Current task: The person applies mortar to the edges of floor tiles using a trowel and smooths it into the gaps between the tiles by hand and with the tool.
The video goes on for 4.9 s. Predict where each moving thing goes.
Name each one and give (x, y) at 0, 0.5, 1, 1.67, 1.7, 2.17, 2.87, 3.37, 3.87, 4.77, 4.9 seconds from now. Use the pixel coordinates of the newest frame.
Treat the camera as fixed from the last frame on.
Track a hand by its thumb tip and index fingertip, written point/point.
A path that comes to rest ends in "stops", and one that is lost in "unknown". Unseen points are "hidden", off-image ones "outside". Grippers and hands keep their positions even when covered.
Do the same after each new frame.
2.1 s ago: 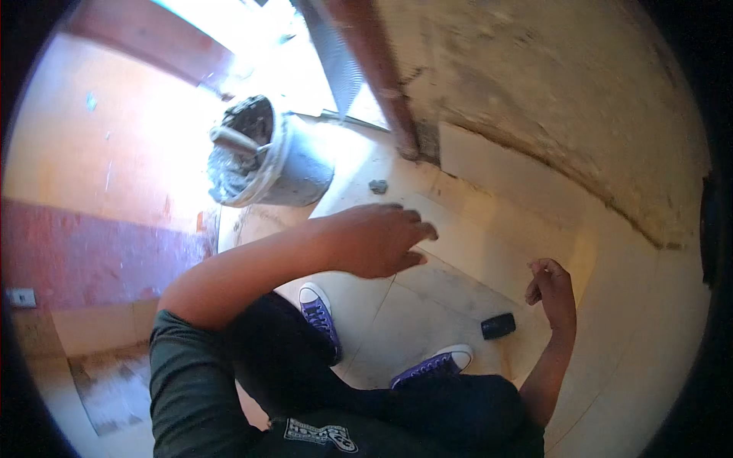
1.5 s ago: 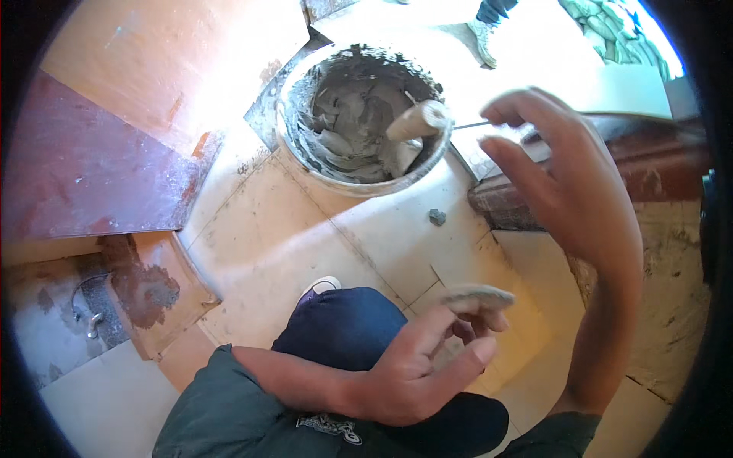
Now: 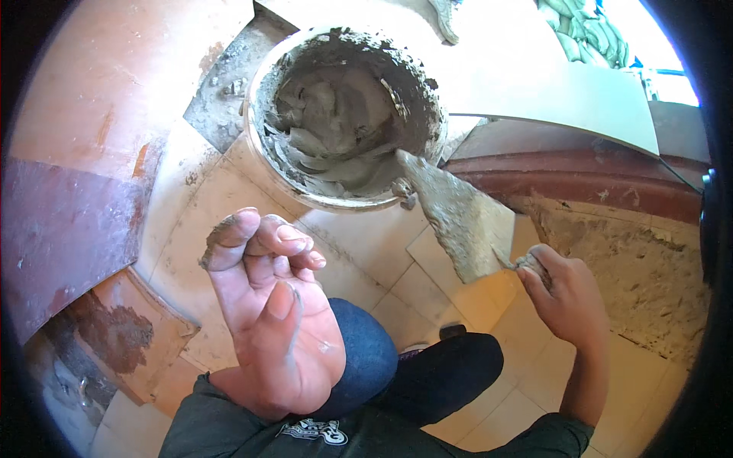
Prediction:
pointed steel trowel with wooden handle: (467, 226) (468, 179) (439, 217) (455, 158) (442, 150) (463, 236) (464, 217) (473, 322) (458, 284) (467, 266) (467, 270)
long narrow cream tile strip: (460, 281) (460, 281) (460, 281) (460, 281) (460, 281) (460, 281) (460, 281) (460, 281) (454, 280) (439, 275) (438, 278)
left hand: (279, 305)/(237, 204) (289, 315)/(247, 206) (310, 312)/(263, 206) (309, 331)/(261, 216) (309, 331)/(260, 216) (312, 320)/(263, 209) (251, 322)/(210, 211) (467, 352)/(459, 317) (423, 227)/(429, 209) (423, 240)/(413, 206) (422, 243)/(411, 209)
right hand: (528, 269)/(540, 270) (485, 246)/(500, 232) (451, 263)/(458, 251) (491, 224)/(493, 231) (481, 215)/(484, 224) (503, 278)/(506, 278) (467, 258)/(476, 251) (456, 354)/(457, 358) (440, 319)/(438, 319) (460, 298)/(470, 286) (461, 300)/(472, 287)

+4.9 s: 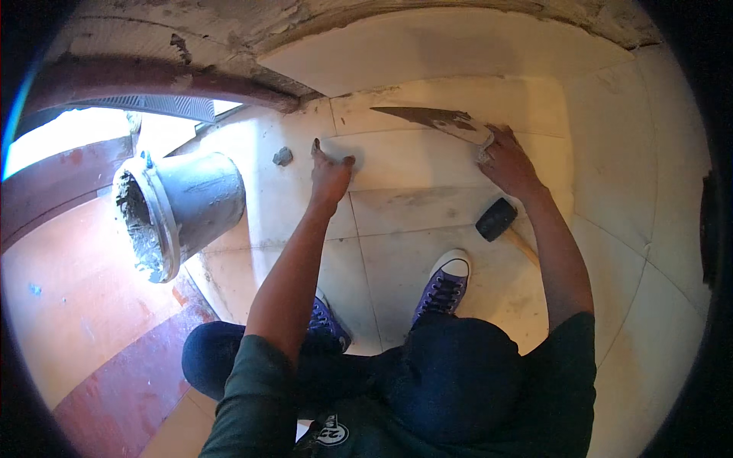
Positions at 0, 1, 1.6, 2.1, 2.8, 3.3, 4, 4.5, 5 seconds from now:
pointed steel trowel with wooden handle: (449, 123) (466, 146) (439, 158) (386, 153) (382, 151) (380, 147) (375, 149) (368, 147) (369, 147)
long narrow cream tile strip: (438, 159) (470, 200) (462, 202) stops
left hand: (351, 158)/(316, 143) (370, 192)/(339, 170) (316, 138)/(309, 132) (292, 75)/(280, 76) (292, 69)/(280, 81) (289, 69)/(277, 80) (273, 73)/(267, 70) (265, 71)/(256, 79) (268, 69)/(257, 75)
right hand: (482, 163)/(481, 134) (493, 196)/(500, 183) (437, 206)/(450, 206) (389, 182)/(392, 205) (378, 186)/(386, 202) (378, 179)/(383, 197) (374, 179)/(371, 198) (369, 176)/(362, 195) (368, 174)/(361, 195)

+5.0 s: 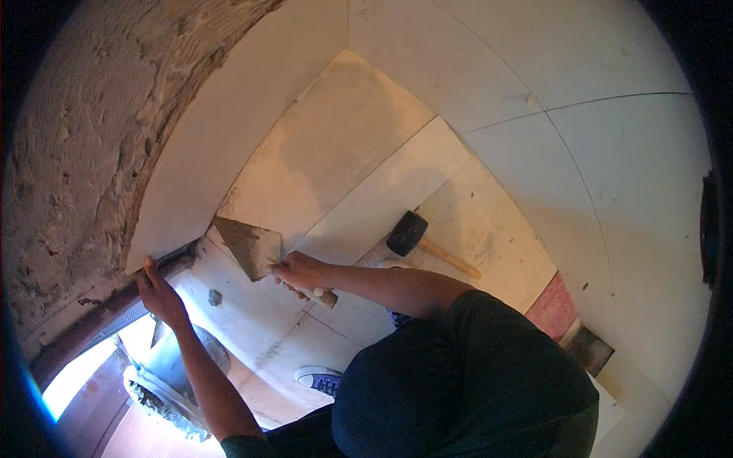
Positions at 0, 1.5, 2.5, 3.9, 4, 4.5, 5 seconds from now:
small gray stone chip: (214, 298) (216, 303) (210, 261) (202, 248) (203, 248) (206, 241) (207, 238)
left hand: (147, 260)/(148, 264) (227, 295)/(215, 292) (218, 255)/(212, 258) (217, 229)/(214, 237) (216, 228)/(213, 236) (214, 234)/(217, 240) (216, 234)/(219, 240)
right hand: (268, 269)/(280, 285) (277, 269)/(285, 280) (279, 257)/(293, 273) (275, 269)/(289, 282) (277, 272)/(291, 283) (281, 278)/(298, 287) (280, 262)/(295, 274)

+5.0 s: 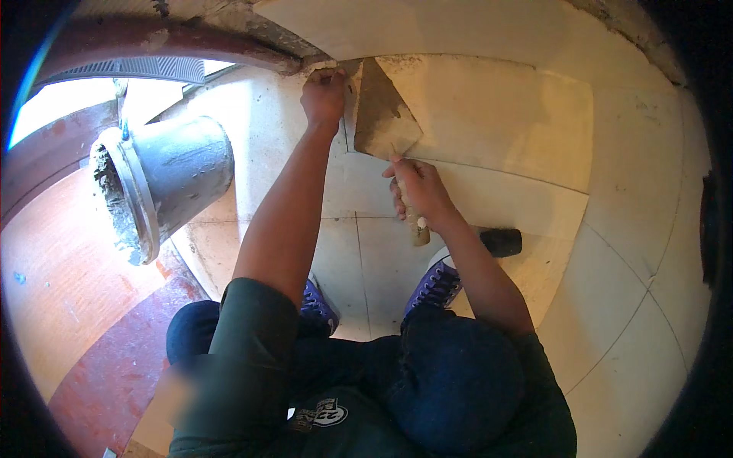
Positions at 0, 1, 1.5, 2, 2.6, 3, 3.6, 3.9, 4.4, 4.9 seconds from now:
pointed steel trowel with wooden handle: (384, 120) (385, 123) (385, 122) (377, 121) (411, 134) (455, 129) (517, 130) (529, 125) (533, 121) (510, 110)
left hand: (342, 72)/(335, 78) (342, 71)/(339, 73) (343, 71)/(339, 77) (333, 74)/(330, 78) (299, 99)/(302, 109) (291, 106)/(291, 123) (293, 111)/(298, 120) (299, 108)/(302, 120) (308, 115)/(312, 115) (419, 139)/(411, 146)
right hand: (395, 159)/(390, 179) (403, 156)/(393, 178) (406, 156)/(394, 178) (384, 160)/(380, 182) (399, 175)/(398, 189) (437, 169)/(428, 185) (495, 154)/(478, 178) (509, 148)/(491, 164) (503, 143)/(491, 152) (466, 145)/(470, 141)

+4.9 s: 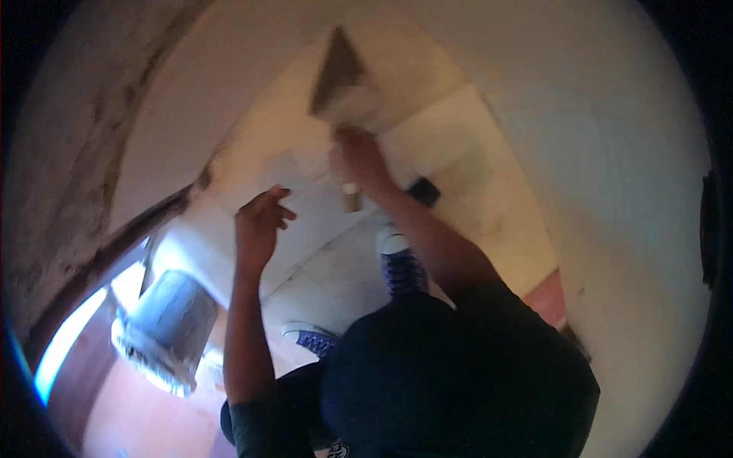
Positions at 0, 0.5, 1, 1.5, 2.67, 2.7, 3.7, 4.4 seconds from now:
pointed steel trowel with wooden handle: (342, 89) (337, 111) (343, 119) (314, 131) (356, 66) (356, 66) (366, 65) (365, 68)
small thin shim: hidden hidden hidden (522, 254) (504, 169) (497, 162) (383, 9) (392, 22)
left hand: (277, 190)/(286, 193) (297, 183)/(286, 169) (287, 181)/(284, 188) (266, 198)/(269, 209) (350, 120)/(351, 139) (351, 119)/(351, 137) (357, 120)/(366, 142) (347, 123)/(361, 147)
right hand: (331, 150)/(334, 143) (306, 173)/(294, 177) (514, 221)/(515, 219) (522, 253)/(525, 253) (498, 168)/(500, 168) (488, 156)/(490, 156) (378, 9)/(387, 6) (384, 18)/(390, 15)

